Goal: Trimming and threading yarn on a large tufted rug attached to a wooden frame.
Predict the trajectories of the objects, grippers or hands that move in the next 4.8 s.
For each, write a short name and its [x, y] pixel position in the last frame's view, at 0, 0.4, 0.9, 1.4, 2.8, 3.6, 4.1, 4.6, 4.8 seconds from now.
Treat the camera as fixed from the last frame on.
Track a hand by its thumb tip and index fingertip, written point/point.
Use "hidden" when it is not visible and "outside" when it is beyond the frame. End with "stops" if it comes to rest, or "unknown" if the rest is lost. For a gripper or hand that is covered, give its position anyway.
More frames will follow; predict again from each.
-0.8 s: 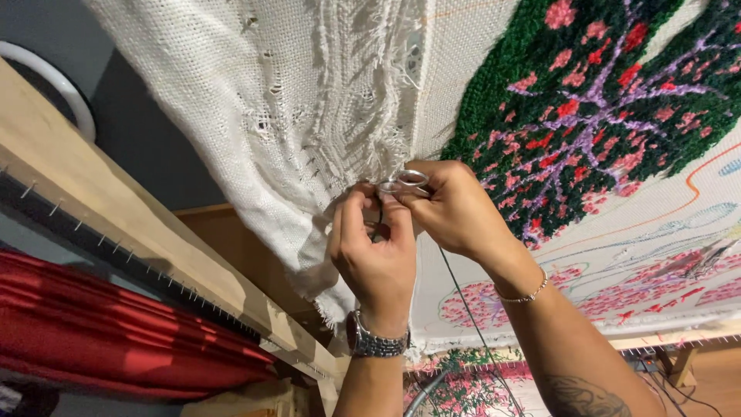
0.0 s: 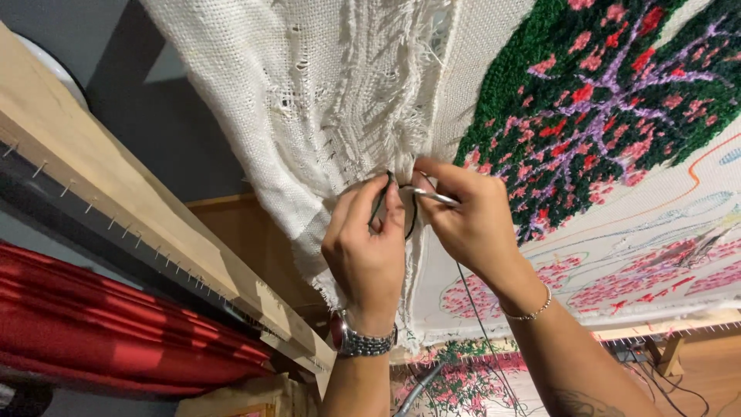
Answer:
small silver scissors: [433, 195] [428, 171] [442, 199] [461, 204] [427, 192] [437, 207] [455, 218] [447, 190] [441, 175]
dark green yarn strand: [413, 220] [414, 216] [414, 219] [411, 225] [410, 222] [401, 222] [423, 231] [438, 209] [440, 235]
left hand: [392, 188]/[379, 177] [388, 189]/[377, 174] [389, 187]/[378, 173] [388, 187]/[375, 173] [389, 190]/[380, 177] [381, 190]/[374, 177] [417, 175]/[397, 167] [405, 164]/[399, 159] [401, 167]/[399, 168]
right hand: [418, 180]/[418, 166] [410, 179]/[401, 188] [427, 188]/[428, 175] [426, 208]/[420, 201] [414, 181]/[419, 179] [411, 183]/[418, 174] [429, 211]/[416, 184] [437, 169]/[432, 161] [435, 178]/[425, 165]

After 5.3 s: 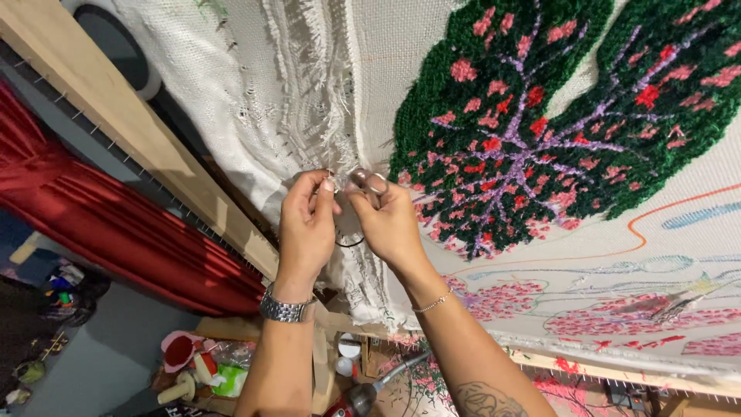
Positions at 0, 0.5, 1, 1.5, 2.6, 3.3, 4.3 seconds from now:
small silver scissors: [368, 188] [356, 196] [374, 197] [368, 199] [570, 182] [533, 184] [690, 163]
dark green yarn strand: [352, 244] [339, 243] [343, 230] [336, 219] [377, 176] [380, 237] [378, 186]
left hand: [330, 183]/[337, 182] [324, 189]/[329, 187] [335, 185]/[325, 183] [324, 185]/[324, 183] [349, 191]/[341, 168] [379, 172]/[384, 161] [359, 207]/[352, 185]
right hand: [349, 190]/[345, 191] [349, 198]/[345, 185] [348, 192]/[341, 191] [348, 191]/[344, 189] [540, 130]/[544, 136] [495, 154]/[481, 150] [620, 142]/[613, 151]

